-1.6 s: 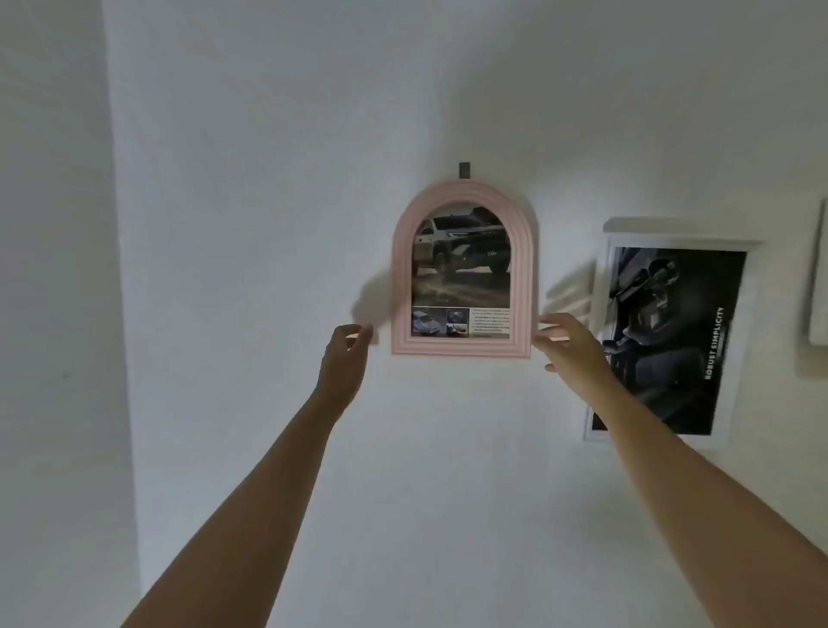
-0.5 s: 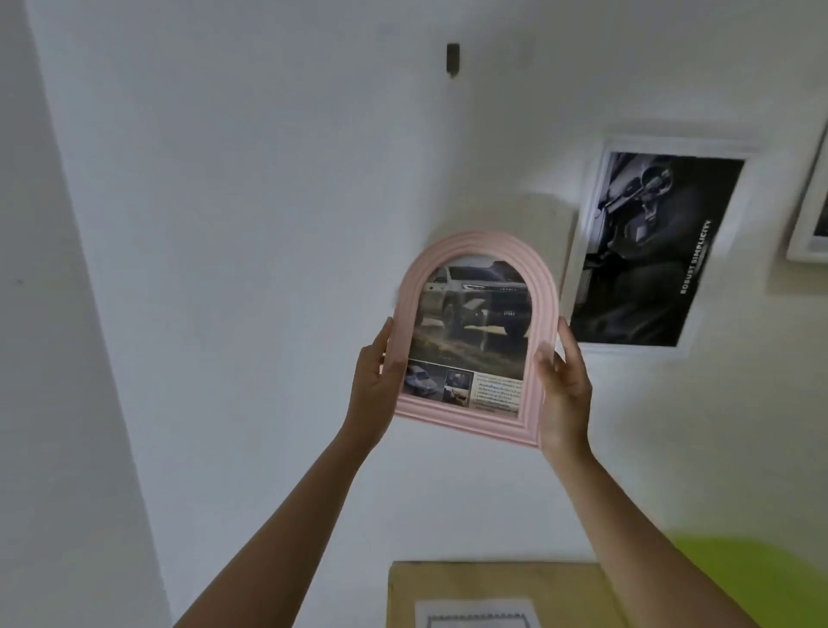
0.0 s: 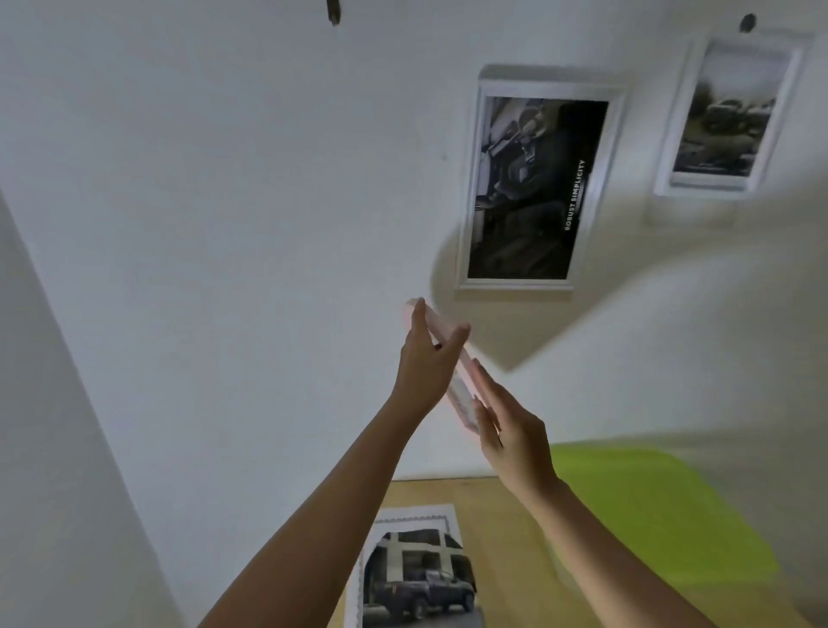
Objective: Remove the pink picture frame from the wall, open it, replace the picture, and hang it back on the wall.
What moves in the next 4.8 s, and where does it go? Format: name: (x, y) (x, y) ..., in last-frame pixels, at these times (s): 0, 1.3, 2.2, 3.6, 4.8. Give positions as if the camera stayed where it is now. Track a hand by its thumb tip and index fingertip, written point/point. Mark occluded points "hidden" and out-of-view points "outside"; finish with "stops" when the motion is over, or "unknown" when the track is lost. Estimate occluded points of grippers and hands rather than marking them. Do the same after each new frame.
pink arched picture frame: (450, 366) outside outside outside outside
left hand: (468, 321)/(425, 293) outside outside/(460, 612) outside outside
right hand: (478, 402)/(476, 360) outside outside/(573, 620) (499, 604)/(506, 585) (492, 592)/(506, 577)

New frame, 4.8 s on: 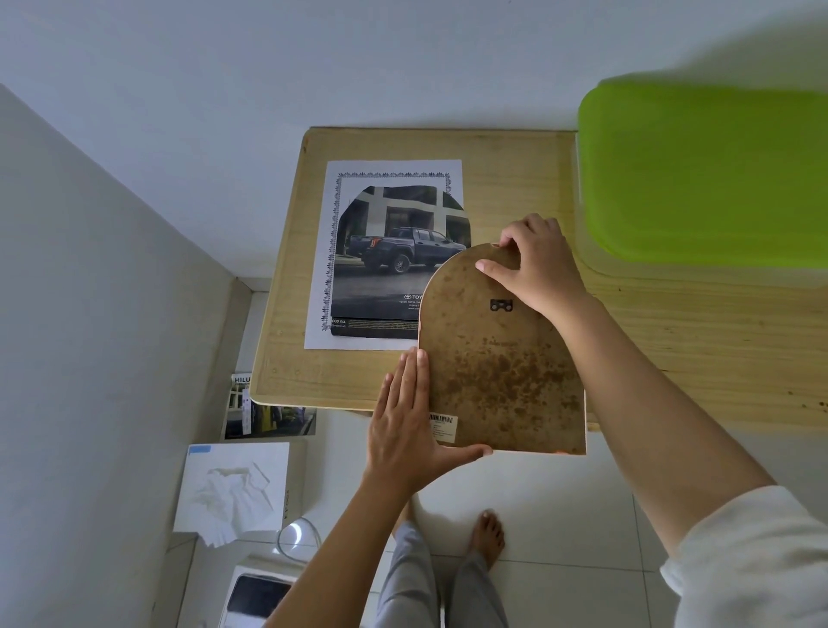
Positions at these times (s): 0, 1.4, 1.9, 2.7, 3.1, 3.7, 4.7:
pink arched picture frame: (501, 352) (487, 359) (484, 361) (489, 358) stops
brown arched backing board: (501, 352) (500, 359) (586, 372) (685, 383) stops
arched white truck picture with dashboard photos on the back: hidden (492, 360) (492, 360) (492, 360) (494, 354) (487, 349) (491, 336)
left hand: (494, 447)/(422, 352) (483, 455)/(414, 361) (482, 459)/(414, 365) (486, 454)/(416, 362) (486, 445)/(420, 358) (470, 425)/(419, 351) (459, 410)/(413, 344)
right hand: (479, 262)/(502, 248) (553, 357)/(577, 326) (643, 382)/(666, 350) (619, 388)/(643, 340) (536, 380)/(548, 339) (494, 373)/(544, 326) (543, 376)/(559, 315)

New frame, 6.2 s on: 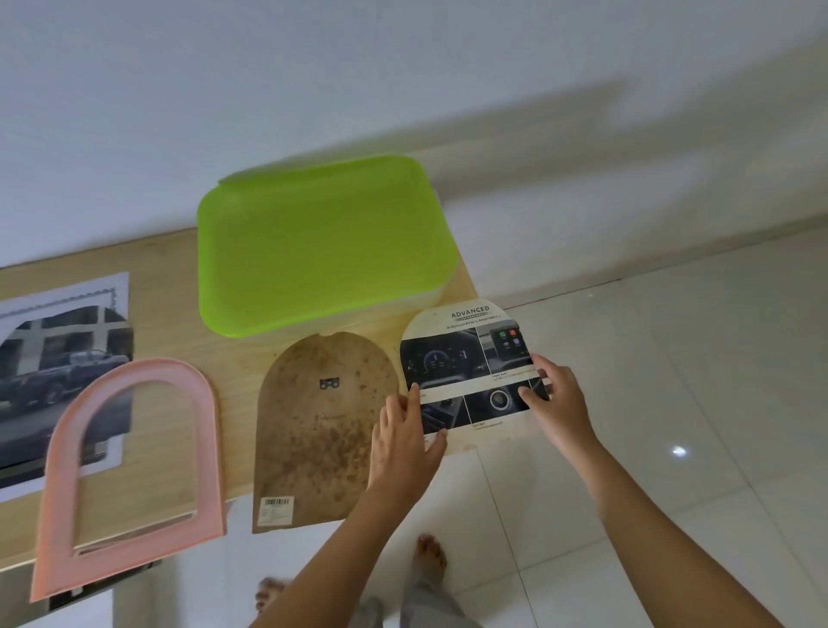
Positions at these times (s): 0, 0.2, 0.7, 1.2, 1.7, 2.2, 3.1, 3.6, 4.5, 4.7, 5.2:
arched white truck picture with dashboard photos on the back: (471, 369) (469, 370) (491, 368) stops
arched dark blue pickup picture: (58, 388) (58, 388) (58, 388) (58, 388) (62, 383) (49, 363) (35, 344) (8, 353) (169, 475) (169, 475) (174, 465)
left hand: (445, 421)/(411, 375) (441, 420)/(411, 381) (315, 409)/(295, 383) outside outside outside outside outside (40, 512)/(37, 460) (21, 521)/(36, 469) (51, 511)/(62, 476)
right hand: (525, 386)/(525, 356) (522, 387)/(525, 354) (379, 385)/(393, 348) (95, 385)/(112, 347) (79, 347)/(106, 307) (78, 307)/(71, 283) (46, 325)/(53, 284) outside (182, 475)/(192, 430) (186, 475)/(197, 427) (195, 457)/(208, 411)

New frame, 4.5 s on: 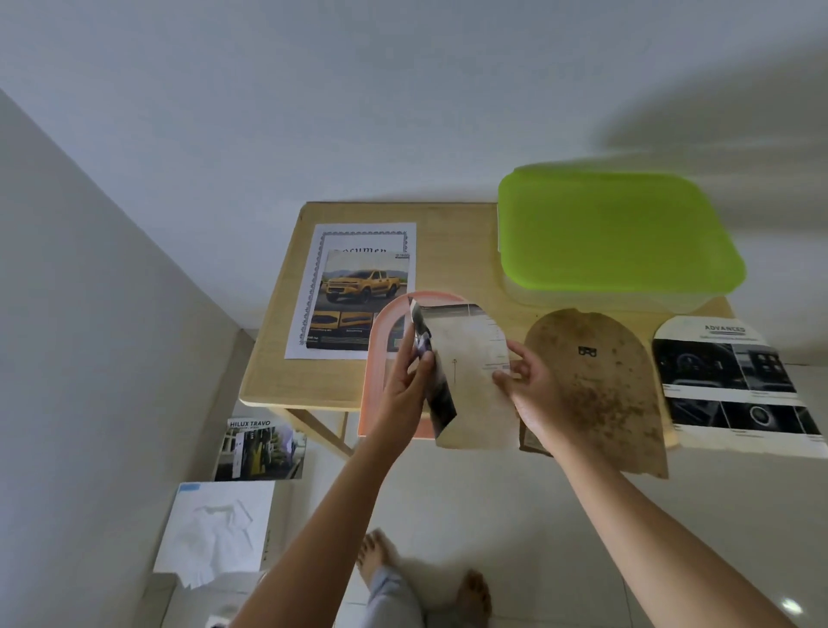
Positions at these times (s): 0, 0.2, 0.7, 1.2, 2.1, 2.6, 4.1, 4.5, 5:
brown arched backing board: (595, 391) (595, 391) (595, 391) (595, 391) (595, 391) (579, 391) (480, 385) (439, 372) (440, 371)
arched dark blue pickup picture: (468, 374) (461, 376) (443, 374) (433, 375) (409, 369) (409, 369) (409, 369) hidden hidden
left hand: (429, 358)/(421, 324) (407, 362)/(407, 333) (384, 371)/(384, 351) (391, 378)/(374, 345) (514, 373)/(497, 339) (575, 396)/(538, 353) (449, 368)/(410, 335) (410, 370)/(373, 340) (405, 379)/(372, 347)
right hand: (493, 374)/(500, 344) (491, 376)/(498, 344) (484, 368)/(495, 337) (466, 377)/(483, 347) (583, 366)/(600, 335) (613, 360)/(622, 325) (523, 364)/(534, 344) (481, 360)/(491, 347) (484, 363)/(497, 345)

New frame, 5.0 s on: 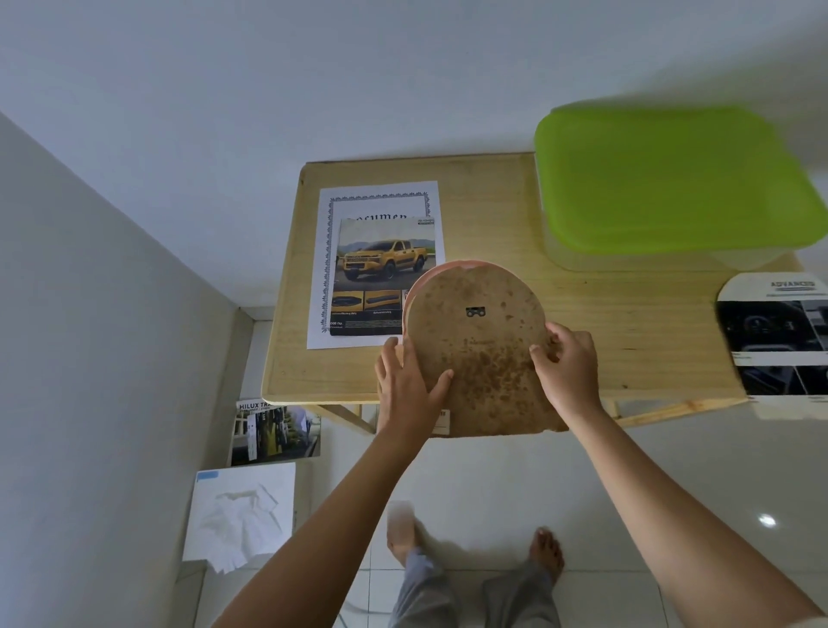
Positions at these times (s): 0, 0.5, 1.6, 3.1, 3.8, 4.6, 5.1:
pink arched picture frame: (472, 347) (472, 347) (472, 347) (474, 324) (476, 319) (371, 176) (315, 231)
brown arched backing board: (481, 352) (475, 348) (474, 341) (474, 324) (476, 319) hidden hidden
left hand: (450, 367)/(407, 331) (447, 368)/(404, 330) (439, 381)/(402, 343) (430, 373)/(403, 333) (431, 371)/(402, 332) (378, 160)/(303, 115) (204, 187)/(205, 168)
right hand: (536, 343)/(548, 320) (518, 351)/(541, 319) (462, 370)/(474, 327) (510, 361)/(543, 313) (542, 340)/(549, 313) (442, 270)/(419, 217) (391, 241)/(370, 197)

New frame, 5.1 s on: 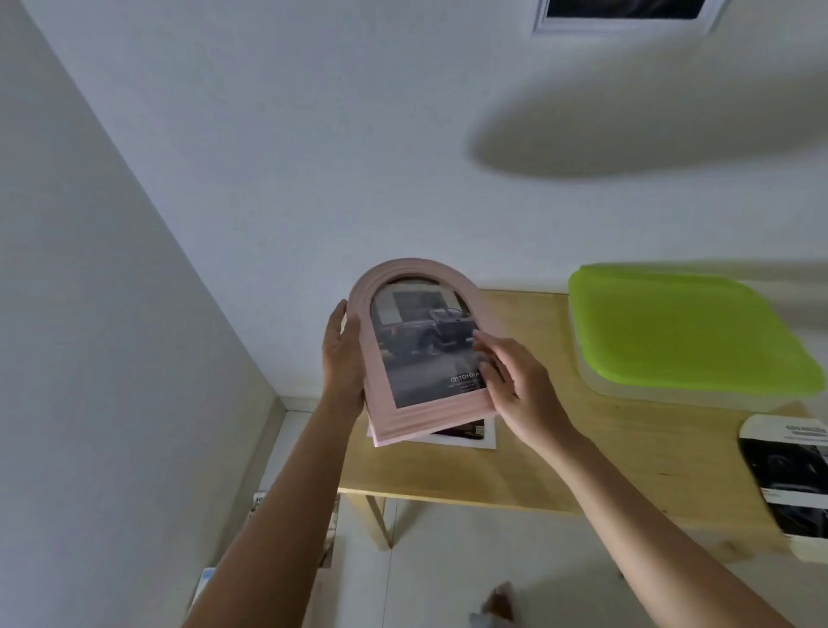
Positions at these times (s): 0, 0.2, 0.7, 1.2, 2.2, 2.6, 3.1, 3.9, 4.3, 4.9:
pink arched picture frame: (424, 350) (417, 317) (402, 140) outside outside outside outside outside outside outside
arched dark blue pickup picture: (427, 343) (416, 310) (401, 130) outside outside outside outside outside outside outside
left hand: (355, 313)/(351, 299) (339, 277)/(346, 264) (323, 113)/(313, 85) outside outside outside outside outside outside outside
right hand: (485, 364)/(473, 332) (483, 302)/(485, 273) (472, 123)/(474, 87) outside outside outside outside outside outside outside

